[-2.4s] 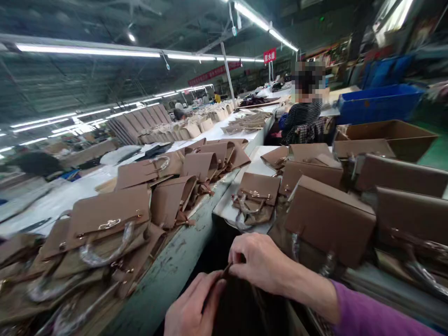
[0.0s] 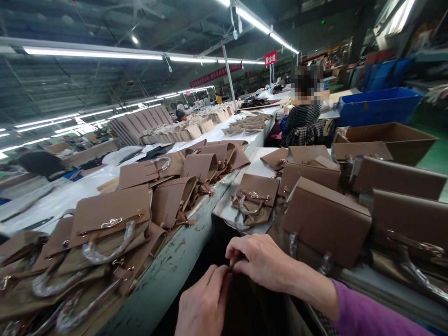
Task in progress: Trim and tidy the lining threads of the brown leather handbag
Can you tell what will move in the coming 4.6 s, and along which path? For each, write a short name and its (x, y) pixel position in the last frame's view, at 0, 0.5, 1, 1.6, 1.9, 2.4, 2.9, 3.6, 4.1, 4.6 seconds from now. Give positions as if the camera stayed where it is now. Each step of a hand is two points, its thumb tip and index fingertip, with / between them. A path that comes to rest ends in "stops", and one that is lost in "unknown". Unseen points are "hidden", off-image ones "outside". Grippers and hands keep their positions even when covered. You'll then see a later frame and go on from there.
brown leather and olive fabric handbag: (255, 310) (246, 298) (245, 298) (254, 299) (259, 293) (261, 278) (282, 285) (291, 272) (301, 273) (292, 271)
left hand: (226, 275)/(231, 273) (230, 271)/(235, 276) (233, 269)/(239, 277) (236, 275)/(249, 265) (247, 269)/(244, 276) (246, 251)/(233, 271) (239, 258)/(232, 270) (277, 235)/(273, 237) (278, 231)/(272, 238) (278, 231)/(274, 238)
right hand: (239, 267)/(229, 262) (247, 272)/(254, 268) (247, 277)/(254, 283) (249, 256)/(254, 263) (249, 254)/(253, 260) (293, 311)/(278, 258) (360, 302)/(345, 299) (331, 280)/(321, 273) (338, 266)/(319, 260) (333, 266)/(318, 261)

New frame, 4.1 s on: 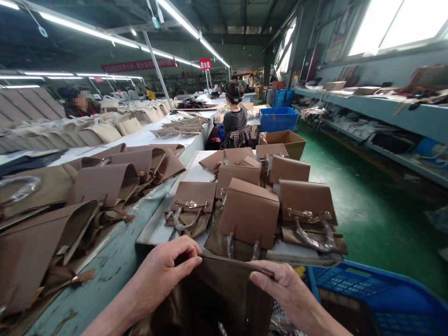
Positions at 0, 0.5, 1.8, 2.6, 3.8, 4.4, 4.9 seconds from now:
brown leather and olive fabric handbag: (221, 301) (213, 301) (207, 316) (202, 324) outside outside outside
left hand: (199, 256)/(191, 269) (199, 256)/(195, 266) (189, 274)/(188, 279) (176, 276)/(171, 291) (145, 312)/(152, 324) outside/(136, 331) outside/(123, 335)
right hand: (251, 273)/(240, 270) (249, 274)/(240, 270) (201, 273)/(205, 275) (199, 282)/(195, 282) (164, 300)/(161, 303) (162, 296)/(169, 304) (159, 300)/(165, 305)

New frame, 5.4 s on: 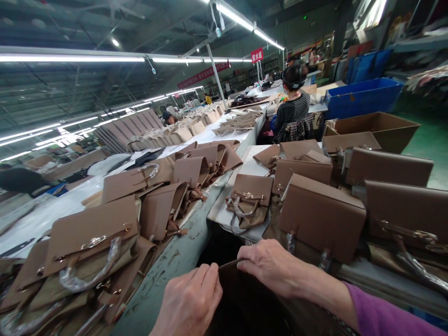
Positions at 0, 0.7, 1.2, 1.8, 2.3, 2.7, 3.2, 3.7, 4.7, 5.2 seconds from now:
brown leather and olive fabric handbag: (255, 308) (257, 308) (255, 307) (256, 317) (254, 312) (253, 314) (255, 314) (256, 310) (271, 308) (295, 265)
left hand: (215, 275)/(221, 273) (219, 270)/(227, 271) (223, 264)/(226, 280) (206, 279)/(210, 288) (212, 277)/(215, 274) (210, 274)/(216, 274) (210, 275)/(215, 284) (220, 270)/(214, 262) (198, 253)/(200, 247) (235, 291)/(240, 249)
right hand: (240, 264)/(244, 270) (241, 261)/(243, 265) (236, 270)/(232, 267) (231, 269)/(234, 272) (232, 264)/(234, 266) (231, 266)/(235, 268) (229, 265)/(232, 267) (232, 268)/(232, 270) (234, 247)/(231, 249) unknown

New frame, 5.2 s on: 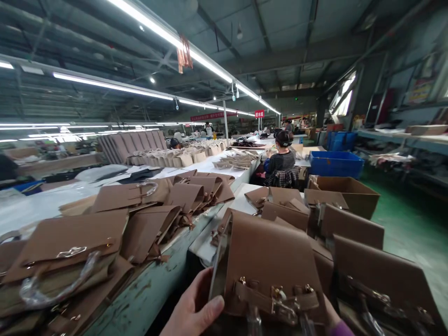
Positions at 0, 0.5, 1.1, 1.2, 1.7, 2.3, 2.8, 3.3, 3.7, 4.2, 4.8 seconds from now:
brown leather and olive fabric handbag: (266, 285) (259, 308) outside outside outside outside outside outside outside outside outside

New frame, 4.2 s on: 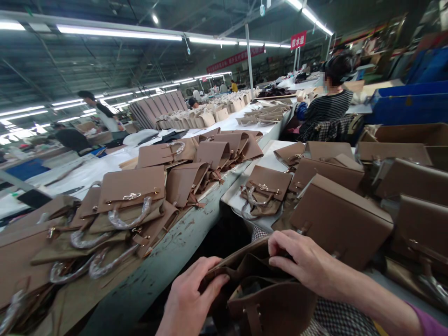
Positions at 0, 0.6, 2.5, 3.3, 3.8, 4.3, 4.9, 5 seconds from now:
brown leather and olive fabric handbag: (260, 291) (261, 290) (266, 281) (266, 288) (271, 279) stops
left hand: (223, 277)/(225, 266) (223, 272)/(227, 265) (230, 268)/(232, 270) (243, 256)/(248, 264) (248, 245)/(250, 254) (248, 248)/(250, 255) (254, 246)/(254, 253) (257, 244)/(259, 253)
right hand: (273, 260)/(277, 259) (266, 256)/(271, 266) (266, 239)/(268, 245) (265, 244)/(269, 249) (275, 248)/(276, 251) (275, 243)/(276, 249) (275, 243)/(276, 240) (275, 245)/(276, 239)

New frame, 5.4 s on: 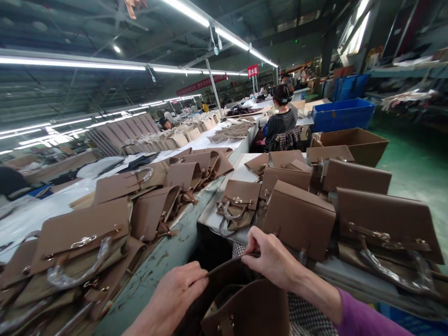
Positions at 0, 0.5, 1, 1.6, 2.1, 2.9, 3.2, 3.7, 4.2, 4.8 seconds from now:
brown leather and olive fabric handbag: (242, 303) (236, 310) (219, 303) (235, 304) (244, 297) (275, 311) (274, 308) (276, 305) (275, 300) (269, 301)
left hand: (208, 276)/(206, 301) (190, 299)/(203, 296) (229, 255)/(233, 259) (207, 271)/(220, 266) (216, 276)/(245, 254) (259, 273)/(252, 268) (257, 265)/(250, 263) (257, 263)/(249, 263) (256, 261)/(251, 265) (256, 263)/(252, 268)
right hand: (249, 259)/(252, 253) (246, 258)/(252, 254) (223, 295)/(228, 281) (272, 252)/(294, 281) outside/(261, 271) (320, 317)/(302, 298) (316, 306)/(299, 290) (315, 292)/(300, 285) (310, 286)/(309, 304) (266, 269)/(278, 281)

